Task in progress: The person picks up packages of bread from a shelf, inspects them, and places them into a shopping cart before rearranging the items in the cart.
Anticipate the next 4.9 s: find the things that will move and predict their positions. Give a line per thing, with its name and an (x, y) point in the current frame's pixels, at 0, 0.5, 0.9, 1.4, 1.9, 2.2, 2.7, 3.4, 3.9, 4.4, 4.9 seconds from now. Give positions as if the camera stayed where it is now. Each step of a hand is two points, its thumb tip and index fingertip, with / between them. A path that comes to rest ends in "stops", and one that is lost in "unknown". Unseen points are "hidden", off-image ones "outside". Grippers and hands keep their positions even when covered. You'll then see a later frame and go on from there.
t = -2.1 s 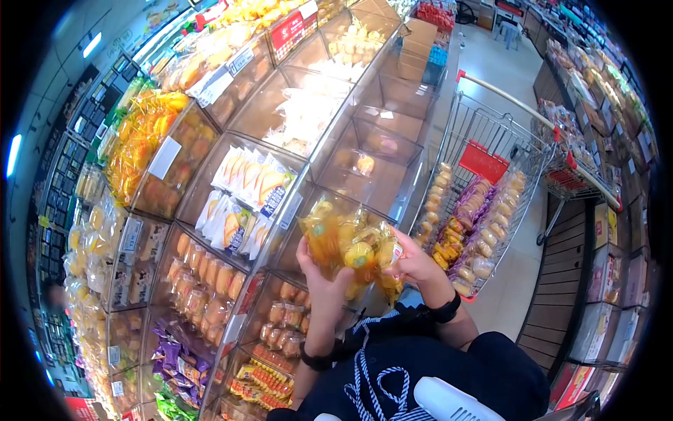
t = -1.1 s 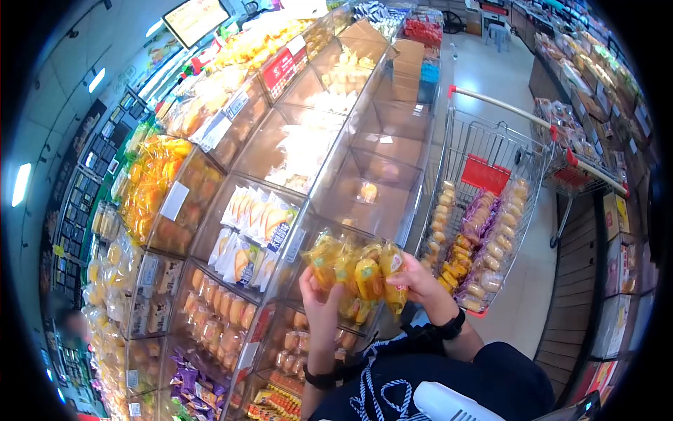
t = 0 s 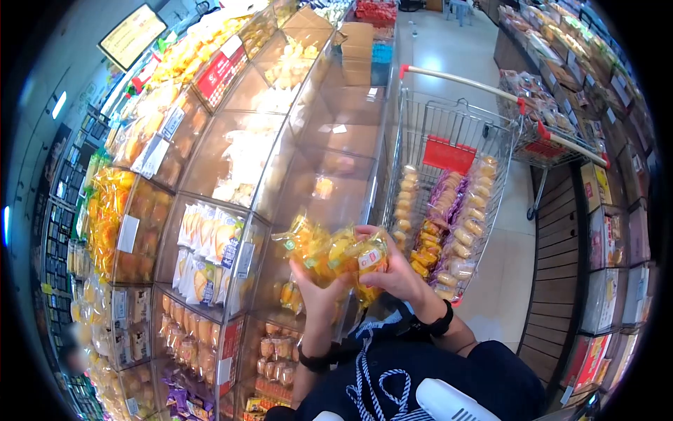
bunch of yellow wrapped bread packs: (334, 254) (341, 269) (303, 319) (255, 384) (254, 390) (282, 375) (338, 315) (391, 264) (416, 272) (418, 236) (421, 227)
left hand: (347, 273)/(306, 245) (349, 280)/(311, 257) (311, 323)/(270, 300) (273, 382)/(237, 367) (275, 381)/(232, 370) (302, 366)/(259, 353) (344, 324)/(311, 311) (398, 276)/(386, 270) (421, 285)/(419, 285) (405, 242)/(396, 245) (360, 250)/(359, 233)
right hand: (359, 280)/(358, 229) (376, 264)/(364, 240) (371, 298)/(371, 264) (302, 398)/(300, 382) (307, 391)/(287, 365) (319, 395)/(316, 348) (358, 339)/(345, 293) (411, 288)/(387, 257) (432, 276)/(410, 269) (426, 238)/(417, 236) (418, 240)/(426, 221)

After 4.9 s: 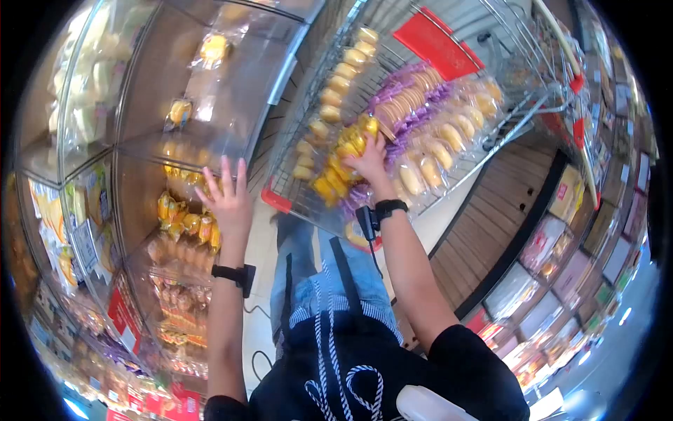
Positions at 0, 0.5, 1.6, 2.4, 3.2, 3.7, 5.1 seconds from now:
bunch of yellow wrapped bread packs: (355, 141) (367, 141) (375, 132) hidden hidden (369, 141) (369, 141)
bunch of yellow wrapped bread packs: (182, 218) (182, 218) (182, 218) (182, 218) (183, 233) (187, 231) hidden
left hand: (244, 186)/(243, 161) (240, 188)/(238, 162) (236, 209)/(225, 188) (185, 276)/(162, 280) stops
right hand: (344, 162)/(365, 134) (347, 169)/(368, 129) (346, 176)/(363, 140) (192, 234)/(179, 214) (191, 238)/(171, 223) (190, 230)/(177, 228) (193, 240)/(183, 231)

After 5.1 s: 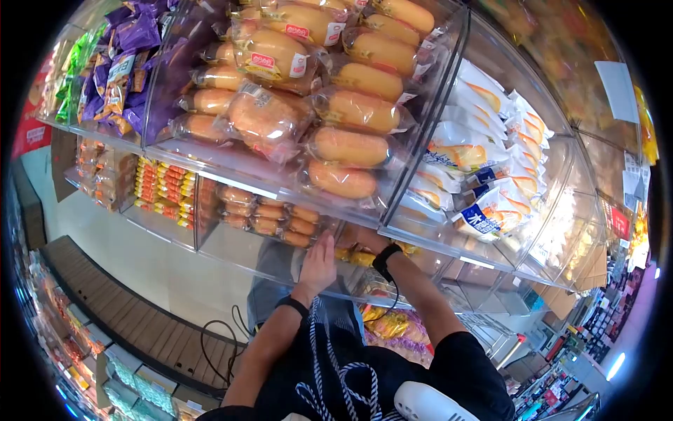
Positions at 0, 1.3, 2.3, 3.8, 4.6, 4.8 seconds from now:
bunch of yellow wrapped bread packs: hidden (349, 226) (358, 223) outside outside outside
left hand: (329, 260)/(328, 233) (331, 262)/(327, 234) (330, 261)/(328, 233) outside outside outside
right hand: (345, 242)/(346, 220) (339, 238)/(346, 210) (350, 234)/(363, 213) outside outside outside

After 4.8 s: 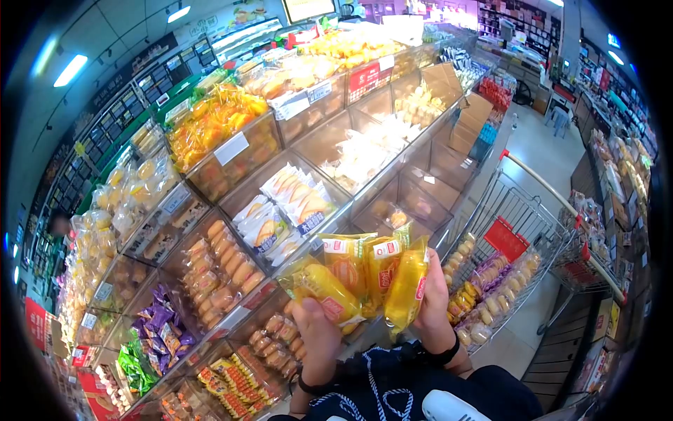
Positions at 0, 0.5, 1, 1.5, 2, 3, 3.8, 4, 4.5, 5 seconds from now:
left hand: (304, 295)/(310, 276) (316, 301)/(311, 275) (304, 297)/(303, 277) (324, 318)/(314, 283) (352, 311)/(329, 271) (338, 315)/(345, 279) (326, 313)/(338, 279) (330, 312)/(339, 280) (317, 311)/(323, 275) (294, 306)/(322, 274)
right hand: (424, 270)/(413, 251) (423, 275)/(414, 252) (422, 272)/(411, 257) (422, 269)/(414, 253) (429, 262)/(414, 242) (414, 271)/(411, 247) (412, 271)/(409, 251) (407, 278)/(409, 269) (389, 295)/(408, 247) (400, 292)/(417, 245)

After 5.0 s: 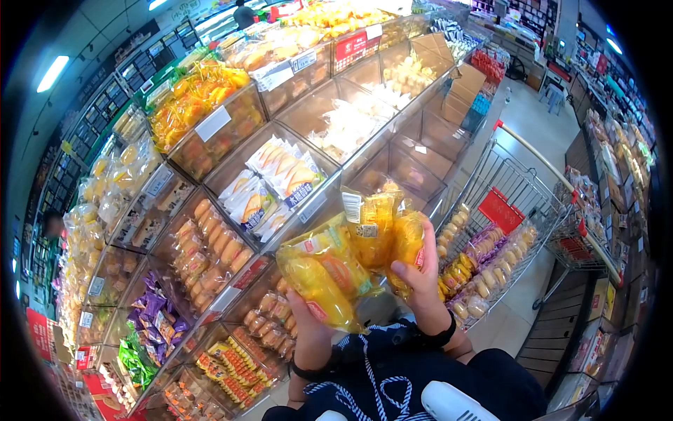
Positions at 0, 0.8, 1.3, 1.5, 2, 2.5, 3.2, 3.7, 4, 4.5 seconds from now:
right hand: (393, 263)/(411, 212) (398, 255)/(413, 212) (400, 255)/(408, 211) (399, 258)/(411, 212) (397, 265)/(400, 211) (393, 251)/(424, 207) (418, 255)/(419, 214) (408, 259)/(409, 216) (410, 244)/(417, 214) (401, 248)/(416, 216)

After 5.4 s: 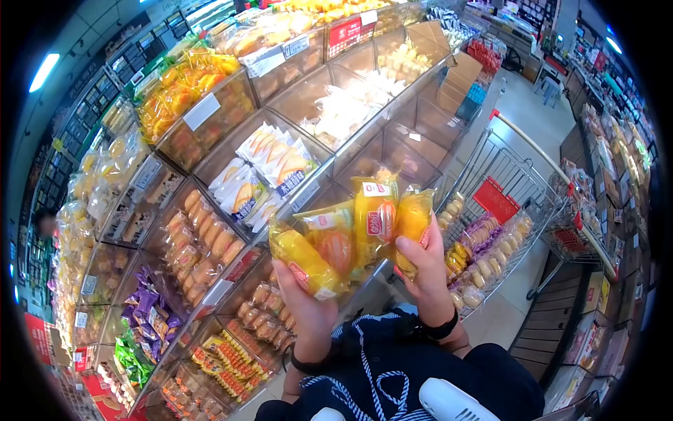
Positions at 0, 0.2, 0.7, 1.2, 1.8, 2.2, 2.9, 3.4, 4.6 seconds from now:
bunch of yellow wrapped bread packs: (352, 235) (351, 232) (351, 239) (361, 246) (372, 245) (369, 248) (367, 239) (359, 239) (369, 252)
left hand: (270, 262)/(290, 234) (269, 260)/(291, 232) (316, 254)/(311, 225) (354, 266)/(337, 233) (357, 265)/(342, 237) (329, 258)/(346, 236) (298, 249)/(335, 218) (359, 256)/(327, 216) (359, 259)/(350, 242)
right hand: (399, 239)/(411, 199) (395, 236)/(410, 200) (373, 254)/(390, 205) (412, 226)/(388, 202) (405, 240)/(415, 201) (404, 246)/(401, 206) (411, 240)/(416, 199) (408, 238)/(399, 206) (382, 265)/(385, 231)

